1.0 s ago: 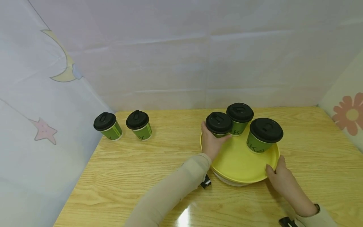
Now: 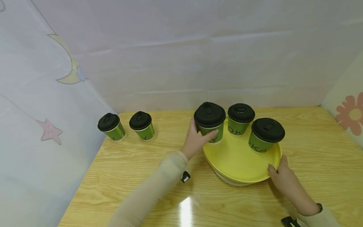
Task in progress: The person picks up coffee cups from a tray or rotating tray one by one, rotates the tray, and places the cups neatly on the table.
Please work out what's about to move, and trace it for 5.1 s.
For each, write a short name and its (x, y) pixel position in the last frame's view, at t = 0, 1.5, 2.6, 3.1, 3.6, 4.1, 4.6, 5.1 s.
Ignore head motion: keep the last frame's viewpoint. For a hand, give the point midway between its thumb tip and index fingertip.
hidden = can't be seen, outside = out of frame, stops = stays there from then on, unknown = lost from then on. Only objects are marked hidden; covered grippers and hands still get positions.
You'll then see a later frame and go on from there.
green coffee cup with black lid: (210, 122) (182, 126) (176, 125) (175, 125) (173, 125) (177, 126) stops
left hand: (213, 120) (185, 124) (177, 124) (176, 125) (175, 124) (178, 125) stops

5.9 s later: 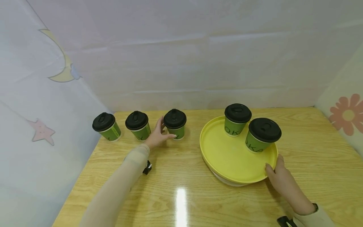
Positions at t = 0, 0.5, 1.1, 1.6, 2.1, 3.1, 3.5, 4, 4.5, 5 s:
left hand: (172, 125) (169, 129) (167, 135) (169, 140) (174, 142) (182, 142) (184, 140) (188, 138) (193, 137) (198, 136)

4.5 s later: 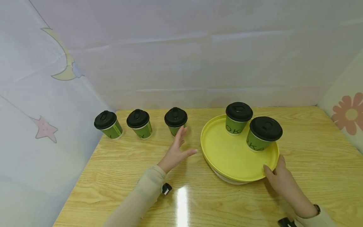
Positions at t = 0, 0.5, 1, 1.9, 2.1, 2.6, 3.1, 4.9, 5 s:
green coffee cup with black lid: (238, 118) (238, 118) (238, 118) (236, 118) (235, 118) (234, 119) (233, 119) (228, 120) (228, 120)
green coffee cup with black lid: (264, 134) (264, 134) (264, 134) (263, 132) (263, 132) (261, 131) (261, 131) (257, 127) (257, 127)
left hand: (193, 136) (198, 135) (200, 135) (205, 136) unknown

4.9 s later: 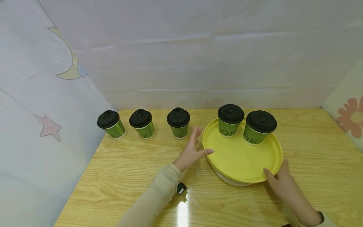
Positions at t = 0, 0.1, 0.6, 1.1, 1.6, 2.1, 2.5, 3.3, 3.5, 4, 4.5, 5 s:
green coffee cup with black lid: (230, 120) (230, 120) (227, 121) (226, 122) (224, 122) (222, 124) (221, 125) (219, 127) (218, 129) (218, 132) (217, 134) (218, 136)
green coffee cup with black lid: (259, 127) (259, 128) (256, 125) (256, 125) (253, 124) (251, 122) (248, 122) (245, 121) (243, 121) (240, 120) (237, 120) (235, 119)

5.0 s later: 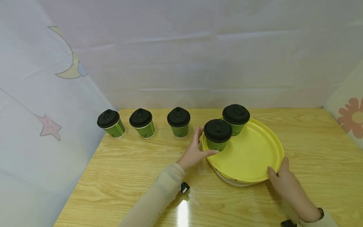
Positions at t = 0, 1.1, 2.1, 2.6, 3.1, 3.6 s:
green coffee cup with black lid: (218, 136) (218, 138) (216, 138) (208, 133) (196, 134) (184, 138)
left hand: (211, 137) (216, 135) (219, 137) (212, 131) (200, 132) (188, 135)

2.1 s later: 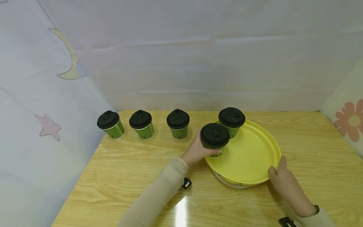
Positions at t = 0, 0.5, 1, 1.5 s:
green coffee cup with black lid: (215, 140) (206, 134) (195, 135) (183, 140)
left hand: (217, 139) (211, 133) (199, 133) (187, 137)

